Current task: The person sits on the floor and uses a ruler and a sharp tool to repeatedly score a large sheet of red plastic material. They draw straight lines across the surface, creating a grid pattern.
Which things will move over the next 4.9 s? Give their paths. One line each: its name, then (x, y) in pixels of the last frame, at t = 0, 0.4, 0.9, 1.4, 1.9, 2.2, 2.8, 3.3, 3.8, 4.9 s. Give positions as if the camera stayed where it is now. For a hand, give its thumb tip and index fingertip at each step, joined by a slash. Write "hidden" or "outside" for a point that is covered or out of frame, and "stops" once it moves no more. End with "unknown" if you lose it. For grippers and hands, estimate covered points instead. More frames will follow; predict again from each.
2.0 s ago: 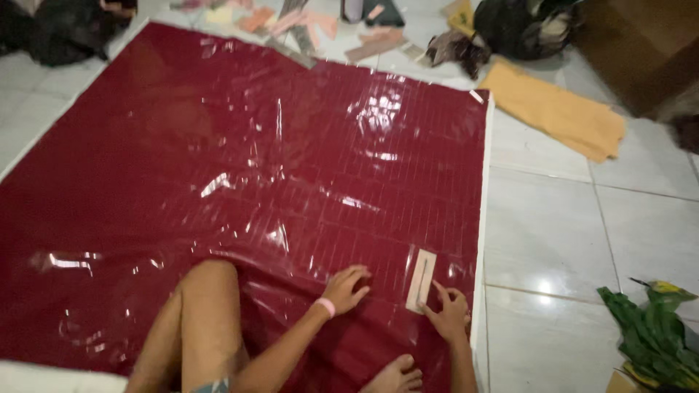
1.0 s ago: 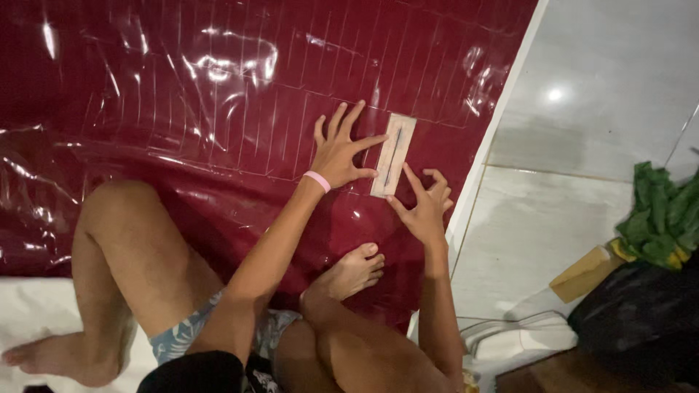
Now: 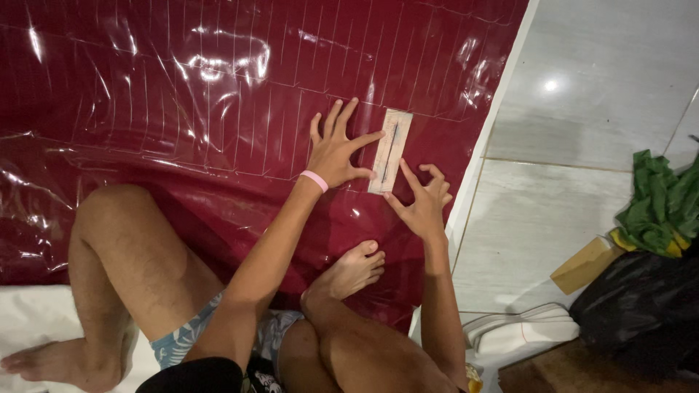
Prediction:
beige rectangular slotted ruler template: (390, 152) (391, 152) (390, 154) (391, 149) (391, 153) (390, 150) (390, 153) (416, 161) stops
thin pointed scoring tool: hidden (467, 151) (418, 128) (411, 141) (418, 134) (395, 199) (395, 154) (424, 177) (434, 181) (438, 152)
left hand: (374, 183)/(382, 137) (372, 174)/(394, 134) (368, 183)/(398, 140) (369, 181)/(398, 138) (368, 181)/(399, 137) (368, 182)/(397, 136) (370, 184)/(389, 128) (395, 193)/(419, 145) (396, 189)/(417, 143) (398, 194)/(414, 147)
right hand: (383, 198)/(400, 164) (466, 154)/(455, 147) (427, 141)/(422, 129) (418, 155)/(411, 140) (422, 148)/(420, 135) (405, 209)/(398, 199) (402, 169)/(396, 157) (439, 188)/(430, 179) (450, 193)/(440, 184) (442, 170)/(438, 155)

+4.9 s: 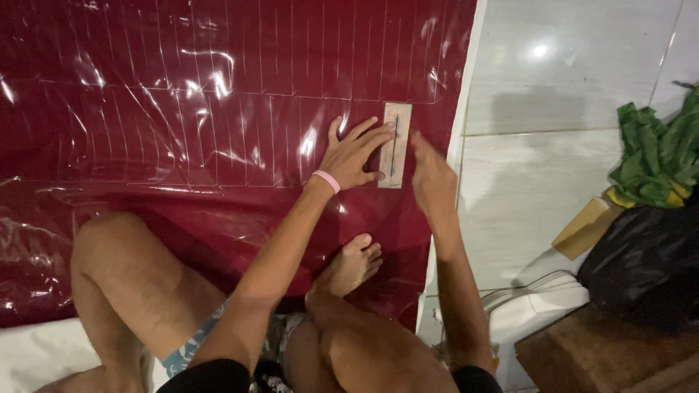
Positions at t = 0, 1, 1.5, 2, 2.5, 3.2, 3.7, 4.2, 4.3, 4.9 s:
beige rectangular slotted ruler template: (394, 145) (394, 145) (421, 142) (419, 146) (419, 147) (418, 147) (417, 147) (405, 152) (352, 150) (207, 32)
thin pointed scoring tool: (416, 136) (400, 179) (441, 167) (446, 163) (449, 139) (431, 196) (439, 162) (447, 173) (445, 183) hidden
left hand: (384, 183)/(392, 135) (383, 180)/(389, 130) (406, 178)/(419, 131) (405, 182)/(417, 133) (407, 181)/(416, 133) (406, 178)/(413, 132) (405, 178)/(412, 132) (390, 184)/(404, 158) (360, 184)/(360, 160) (229, 56)/(200, 39)
right hand: (422, 154)/(417, 139) (404, 186)/(396, 182) (458, 183)/(449, 171) (463, 177)/(453, 167) (463, 152)/(454, 140) (439, 206)/(431, 198) (448, 171)/(439, 158) (457, 185)/(448, 180) (453, 178)/(444, 177) (394, 111)/(398, 82)

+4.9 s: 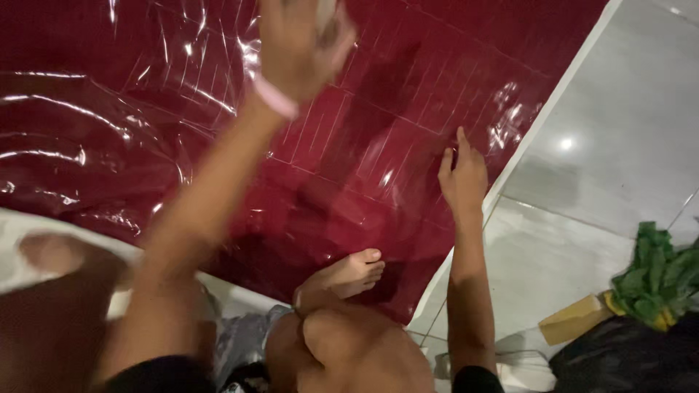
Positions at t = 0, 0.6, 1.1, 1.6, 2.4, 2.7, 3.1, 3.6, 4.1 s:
beige rectangular slotted ruler template: (325, 15) (95, 76) (67, 122) (44, 129) (66, 125) stops
left hand: (333, 43)/(318, 19) (105, 101)/(35, 18) (63, 131)/(21, 106) (41, 118)/outside (27, 115)/(0, 103) (24, 117)/outside (17, 114)/outside (14, 115)/outside (9, 112)/outside
right hand: (449, 148)/(463, 125) (381, 126)/(388, 89) (337, 114)/(336, 75) (313, 95)/(304, 59) (158, 57)/(154, 7) (110, 35)/outside (52, 6)/outside outside outside

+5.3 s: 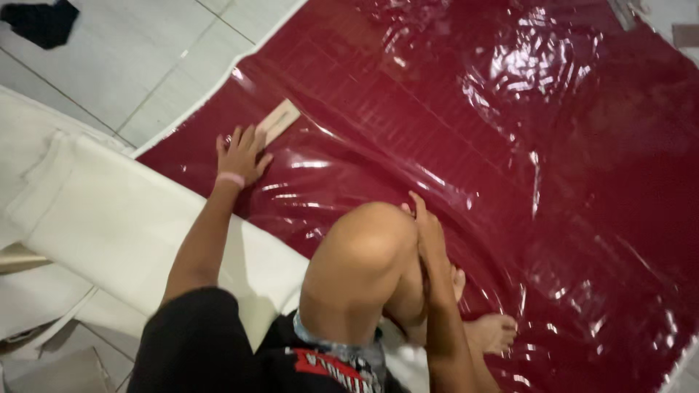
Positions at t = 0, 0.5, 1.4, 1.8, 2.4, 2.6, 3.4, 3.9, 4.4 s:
beige rectangular slotted ruler template: (274, 123) (253, 122) (253, 122) (253, 122) (253, 122) (253, 122) (222, 114) (208, 110) (207, 103)
left hand: (270, 157)/(263, 132) (249, 154)/(241, 132) (243, 149)/(237, 129) (235, 135)/(219, 111) (114, 63)/(113, 32) (94, 89)/(97, 58) (156, 126)/(177, 110) (141, 133)/(168, 114) (163, 130)/(184, 108)
right hand: (404, 208)/(413, 192) (339, 114)/(342, 90) (334, 45)/(337, 26) (426, 235)/(454, 230) (239, 274)/(272, 257) (202, 215)/(231, 196) (159, 159)/(209, 129) (158, 34)/outside (216, 78)/(240, 64)

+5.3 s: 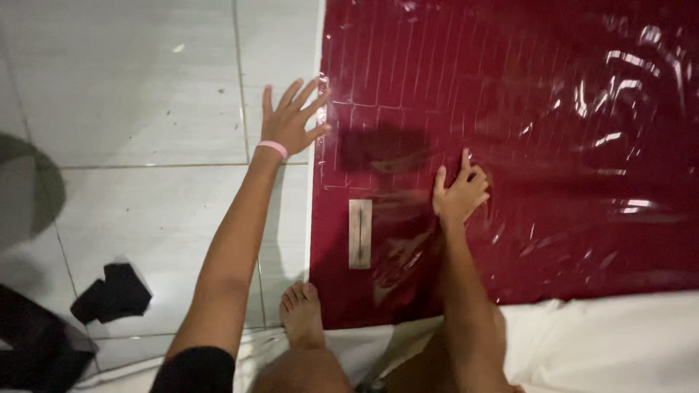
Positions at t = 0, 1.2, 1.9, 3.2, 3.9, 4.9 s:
beige rectangular slotted ruler template: (359, 234) (321, 251) (320, 251) (319, 245) (317, 249) (342, 253)
thin pointed scoring tool: hidden hidden hidden (316, 237) (325, 282) (357, 266)
left hand: (330, 127)/(329, 93) (310, 276)/(311, 232) (309, 278)/(312, 235) (319, 265)/(344, 243) (311, 260)/(322, 249) (332, 268)/(336, 229)
right hand: (442, 169)/(468, 151) (328, 279)/(340, 238) (325, 279)/(340, 238) (324, 243)/(313, 240) (345, 294)/(329, 285) (369, 277)/(361, 265)

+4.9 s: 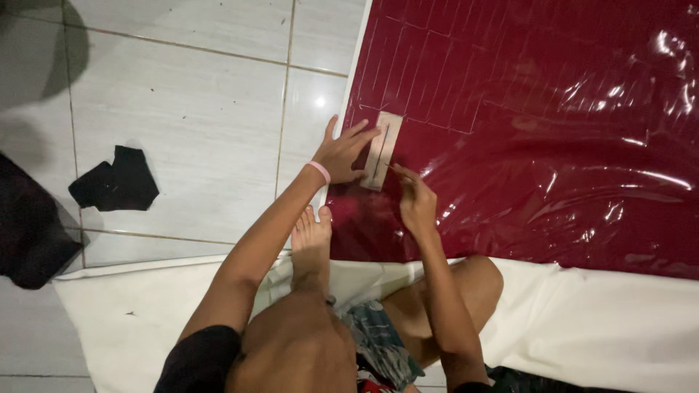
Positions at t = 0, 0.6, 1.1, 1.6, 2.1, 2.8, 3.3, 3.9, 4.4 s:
beige rectangular slotted ruler template: (381, 152) (383, 150) (384, 151) (384, 152) (384, 152) (385, 152) (387, 150) (410, 159) (411, 159)
thin pointed scoring tool: (394, 168) (416, 169) (417, 160) (416, 146) (413, 129) (393, 190) (381, 188) (435, 173) (441, 174)
left hand: (362, 176)/(376, 131) (366, 177)/(380, 139) (366, 178)/(378, 141) (367, 179)/(378, 142) (368, 180)/(378, 140) (368, 179)/(379, 138) (369, 180)/(381, 136) (393, 186)/(407, 152) (395, 186)/(408, 153)
right hand: (405, 181)/(398, 167) (427, 175)/(419, 166) (428, 167)/(420, 159) (427, 153)/(419, 145) (419, 137)/(414, 129) (402, 199)/(392, 186) (395, 192)/(386, 185) (450, 181)/(442, 172) (453, 179)/(445, 171)

